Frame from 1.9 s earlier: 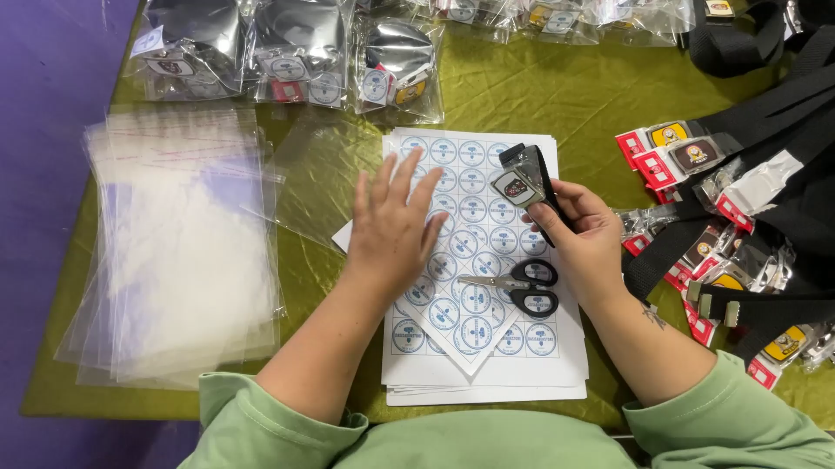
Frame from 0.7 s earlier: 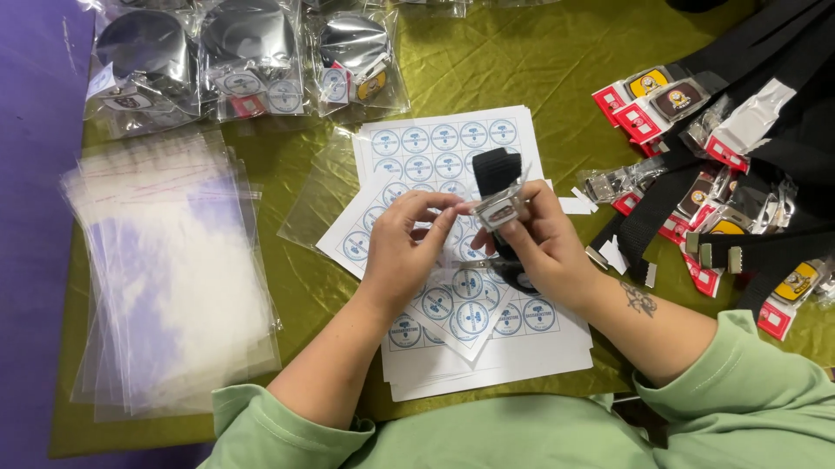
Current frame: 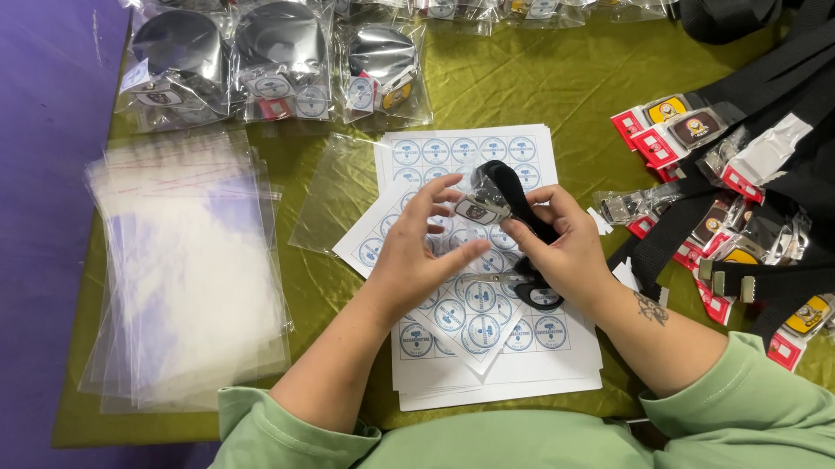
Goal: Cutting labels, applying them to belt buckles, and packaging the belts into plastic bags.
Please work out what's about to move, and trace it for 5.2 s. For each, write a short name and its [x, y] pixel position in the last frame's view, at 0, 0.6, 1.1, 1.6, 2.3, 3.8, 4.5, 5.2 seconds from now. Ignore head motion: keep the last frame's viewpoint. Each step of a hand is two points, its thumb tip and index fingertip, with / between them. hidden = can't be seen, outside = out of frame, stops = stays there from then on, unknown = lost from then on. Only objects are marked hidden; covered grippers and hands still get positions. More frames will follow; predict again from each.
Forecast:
black belt with metal buckle: [502, 202] [533, 207] [480, 261] [493, 253] [537, 208] [500, 221] [499, 219] [503, 210]
clear plastic bag: [363, 205] [366, 201] [375, 204] [390, 205] [390, 235] [395, 203] [394, 199] [394, 196]
left hand: [490, 243]/[458, 178] [454, 230]/[466, 195] [458, 237]/[473, 198] [442, 224]/[460, 210] [461, 265]/[489, 247] [437, 236]/[455, 197] [436, 233]/[456, 186] [442, 232]/[465, 188]
right hand: [502, 222]/[514, 206] [520, 234]/[526, 212] [490, 272]/[498, 250] [507, 270]/[512, 245] [528, 232]/[536, 214] [504, 241]/[513, 225] [501, 235]/[499, 209] [510, 222]/[510, 207]

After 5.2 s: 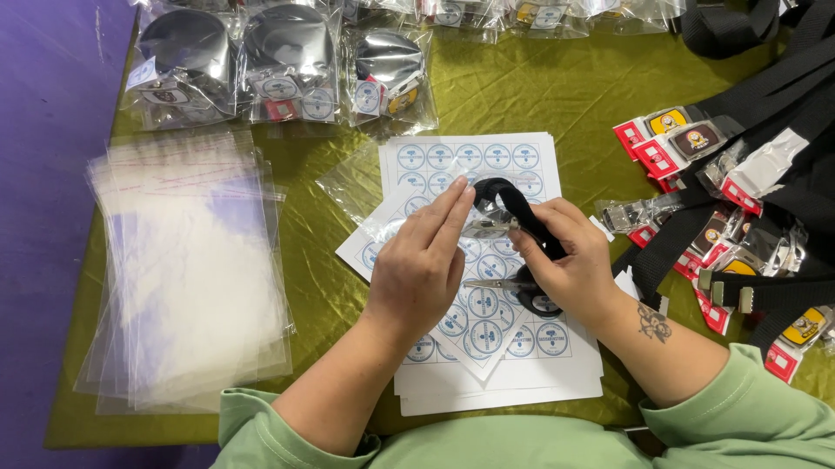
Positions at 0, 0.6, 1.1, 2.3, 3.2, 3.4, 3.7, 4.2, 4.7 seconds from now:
black belt with metal buckle: [509, 215] [514, 224] [491, 228] [498, 228] [501, 238] [493, 235] [490, 235] stops
clear plastic bag: [402, 198] [400, 202] [424, 202] [453, 207] [504, 234] [497, 232] [503, 237] [508, 235] [499, 241]
left hand: [448, 236]/[473, 192] [464, 235]/[497, 203] [504, 264]/[539, 247] [433, 217]/[433, 182] [533, 293]/[526, 253] [519, 273]/[487, 198] [524, 251]/[511, 217] [493, 227]/[493, 214] [496, 236]/[497, 229]
right hand: [515, 227]/[516, 212] [511, 241]/[516, 204] [501, 248]/[506, 226] [503, 240]/[508, 192] [501, 260]/[512, 212] [500, 254]/[502, 207] [501, 252]/[503, 208] [500, 251]/[502, 206] [488, 262]/[492, 208]

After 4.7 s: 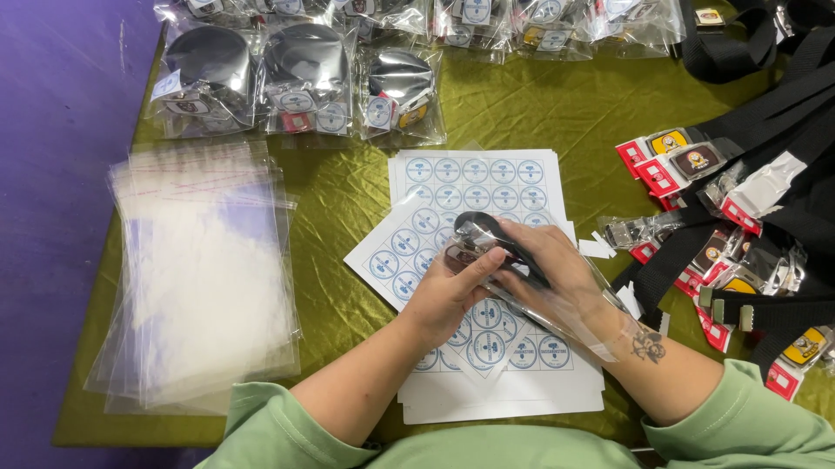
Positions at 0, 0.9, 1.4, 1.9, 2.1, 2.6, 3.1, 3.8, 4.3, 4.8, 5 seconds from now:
black belt with metal buckle: [493, 248] [457, 225] [469, 225] [487, 225] [484, 222] [488, 232] [471, 225] [479, 227] [481, 224] [497, 217] [497, 221]
clear plastic bag: [506, 254] [468, 221] [494, 229] [520, 242] [508, 242] [494, 229] [507, 239] [508, 239] [509, 235] [537, 257] [534, 255]
left hand: [505, 249]/[505, 243] [441, 214]/[447, 187] [466, 230]/[483, 212] [494, 267]/[504, 245] [464, 228]/[506, 226] [418, 212]/[477, 198] [451, 225]/[495, 215] [454, 222]/[461, 192] [442, 217]/[462, 190] [498, 251]/[500, 231] [499, 247]/[499, 228]
right hand: [495, 274]/[501, 221] [506, 267]/[495, 249] [508, 274]/[493, 259] [502, 287]/[494, 259] [507, 277]/[499, 259] [496, 278]/[503, 256] [505, 268]/[489, 244] [493, 290]/[485, 251] [495, 287]/[484, 253] [500, 276]/[500, 234] [501, 276]/[502, 241]

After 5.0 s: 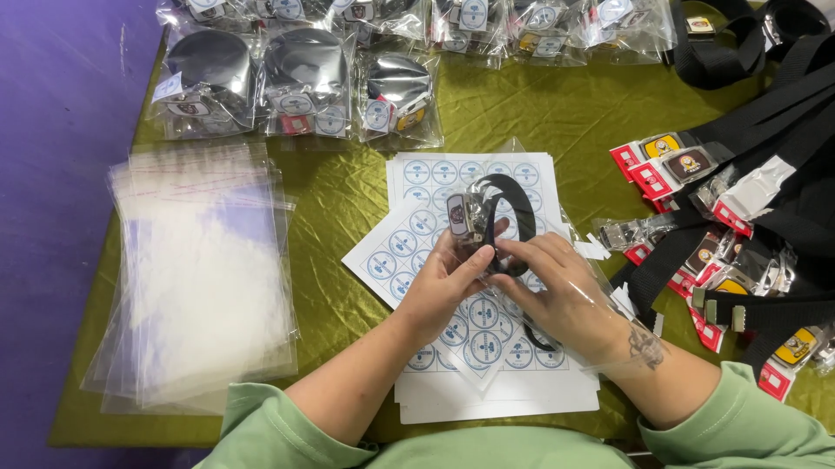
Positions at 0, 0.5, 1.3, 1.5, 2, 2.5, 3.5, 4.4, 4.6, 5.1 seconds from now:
black belt with metal buckle: [492, 221] [500, 224] [488, 210] [496, 217] [469, 205] [487, 198] [468, 182] stops
clear plastic bag: [528, 255] [530, 255] [523, 254] [542, 266] [510, 241] [525, 248] [529, 184] [537, 189] stops
black-handled scissors: [532, 326] [532, 326] [532, 326] [532, 326] [532, 326] [532, 326] [532, 326] [538, 282] [535, 266] [541, 238]
paper strip of two round labels: [484, 330] [484, 330] [484, 330] [484, 330] [484, 330] [484, 330] [484, 330] [484, 330] [485, 330] [487, 254]
left hand: [494, 247]/[495, 229] [487, 244]/[489, 229] [492, 242]/[480, 204] [505, 262]/[497, 228] [455, 226]/[462, 207] [479, 238]/[486, 211] [440, 239]/[448, 194] [425, 264]/[410, 225] [497, 341]/[485, 279] [479, 248]/[479, 237]
right hand: [496, 276]/[497, 241] [499, 269]/[513, 224] [503, 262]/[498, 227] [500, 268]/[504, 228] [504, 275]/[514, 261] [496, 274]/[505, 248] [626, 188]/[627, 146] [559, 299]/[561, 281] [549, 282]/[554, 263] [516, 267]/[528, 242]

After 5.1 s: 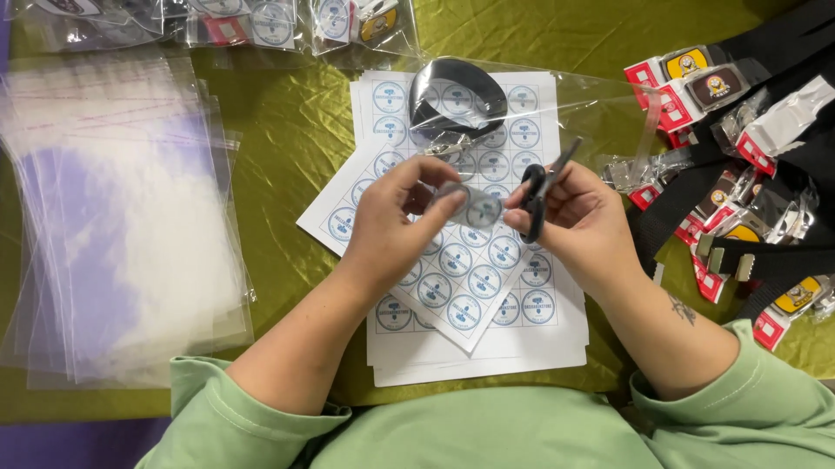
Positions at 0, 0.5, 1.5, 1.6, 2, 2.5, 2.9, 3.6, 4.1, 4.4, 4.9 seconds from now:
black-handled scissors: [541, 193] [525, 172] [489, 259] [487, 258] [487, 259] [487, 257] [483, 251] stops
paper strip of two round labels: [470, 205] [462, 202] [454, 187] [453, 183] [452, 182] [456, 185] [455, 186] [453, 183] stops
left hand: [461, 197]/[461, 182] [454, 208]/[448, 207] [444, 204]/[432, 213] [446, 200]/[427, 217] [451, 199]/[432, 215] [454, 202]/[438, 217] [451, 202]/[440, 213] [448, 198]/[431, 212] [447, 197]/[435, 207] [438, 192]/[430, 200] [438, 195]/[430, 203]
right hand: [504, 218]/[520, 187] [496, 208]/[513, 188] [490, 272]/[472, 273] [489, 273]/[465, 269] [488, 274]/[469, 273] [488, 273]/[468, 270] [485, 278]/[461, 260] [473, 269]/[479, 279] [472, 279]/[486, 281] stops

